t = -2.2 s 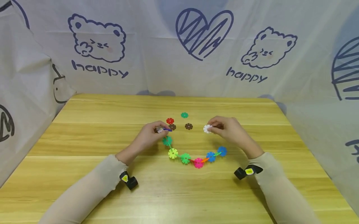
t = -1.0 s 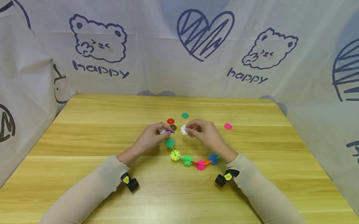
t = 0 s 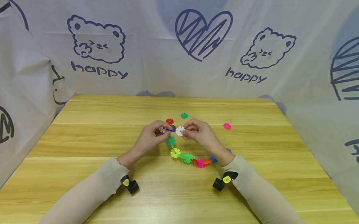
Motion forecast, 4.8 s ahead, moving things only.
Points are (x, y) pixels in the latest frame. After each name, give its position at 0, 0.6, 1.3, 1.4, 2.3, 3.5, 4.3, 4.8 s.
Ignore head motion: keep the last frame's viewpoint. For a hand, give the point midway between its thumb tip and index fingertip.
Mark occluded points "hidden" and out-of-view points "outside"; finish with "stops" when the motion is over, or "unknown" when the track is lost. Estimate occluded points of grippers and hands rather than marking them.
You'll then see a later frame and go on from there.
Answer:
chain of colorful snowflake blocks: (176, 152) (179, 150) (182, 147) (181, 149) (178, 153) stops
white snowflake block: (180, 131) (179, 132) (178, 131) (177, 132) (173, 135) stops
pink snowflake block: (227, 126) (227, 126) (227, 126) (227, 126) (227, 126) (227, 126) (228, 125) (222, 116)
right hand: (181, 130) (180, 130) (179, 130) (179, 130) (185, 123) (223, 122) (224, 124) (220, 116)

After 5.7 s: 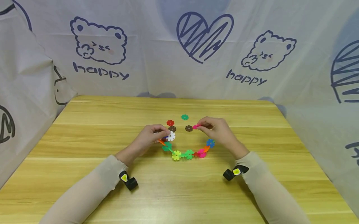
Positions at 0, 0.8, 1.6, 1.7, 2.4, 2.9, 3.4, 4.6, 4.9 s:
pink snowflake block: (196, 127) (183, 135) (179, 135) (179, 135) (178, 136) (176, 137) (172, 134) (168, 133) (169, 133)
right hand: (196, 127) (182, 135) (180, 135) (180, 135) (179, 135) (176, 135) (185, 123) (187, 128) (188, 126)

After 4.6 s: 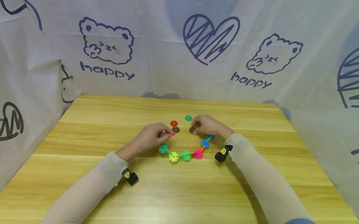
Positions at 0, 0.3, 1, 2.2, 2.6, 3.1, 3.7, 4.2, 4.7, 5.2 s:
chain of colorful snowflake blocks: (174, 157) (174, 157) (174, 156) (175, 154) (175, 153) (175, 154) (174, 158) (172, 163) stops
white snowflake block: hidden hidden hidden hidden hidden hidden (167, 142) (162, 146) stops
pink snowflake block: (172, 134) (173, 134) (174, 133) (179, 135) (180, 135) (180, 136) (173, 138) (169, 143) (167, 142) (166, 142)
brown snowflake block: (192, 130) (193, 129) (187, 128) (184, 134) (185, 134) (184, 134) (180, 136) (177, 140) (174, 139) (173, 139)
right hand: (191, 129) (191, 127) (187, 126) (184, 131) (185, 131) (184, 131) (181, 133) (176, 133) (176, 125) (173, 129)

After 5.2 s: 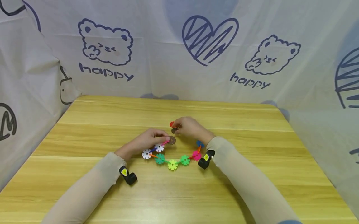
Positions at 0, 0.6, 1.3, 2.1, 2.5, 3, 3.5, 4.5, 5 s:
right hand: (173, 129) (174, 130) (180, 129) (179, 133) (178, 134) (177, 133) (176, 135) stops

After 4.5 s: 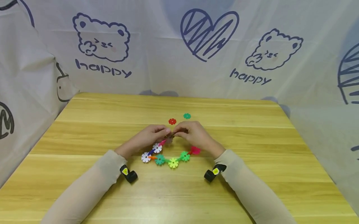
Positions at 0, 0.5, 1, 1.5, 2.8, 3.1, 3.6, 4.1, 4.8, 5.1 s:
chain of colorful snowflake blocks: (173, 163) (172, 163) (163, 160) stops
teal snowflake block: (187, 116) (187, 116) (187, 116) (187, 116) (190, 120) (190, 120) (188, 123) (181, 128) (179, 131) (178, 132)
right hand: (173, 133) (173, 132) (183, 117) (185, 115) (188, 118) (188, 118) (186, 120) (180, 126) (178, 128) (177, 128)

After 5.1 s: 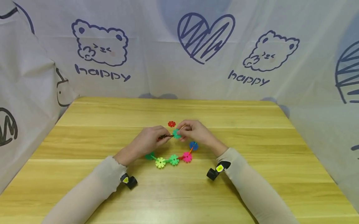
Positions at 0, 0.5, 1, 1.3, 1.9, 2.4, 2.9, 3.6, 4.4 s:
chain of colorful snowflake blocks: (160, 162) (160, 163) (162, 162) (163, 165) (167, 169) stops
white snowflake block: hidden hidden hidden (150, 150) (148, 157) stops
pink snowflake block: hidden hidden hidden (155, 145) (154, 152) stops
brown snowflake block: hidden hidden hidden (161, 142) (159, 147) stops
brown snowflake block: (170, 136) (170, 135) (170, 134) (166, 138) (165, 143) stops
teal snowflake block: (177, 134) (176, 134) (175, 134) (173, 136) (170, 138) stops
right hand: (176, 131) (176, 130) (174, 131) (173, 133) (172, 127) (172, 119) (169, 122) (170, 124) (176, 124)

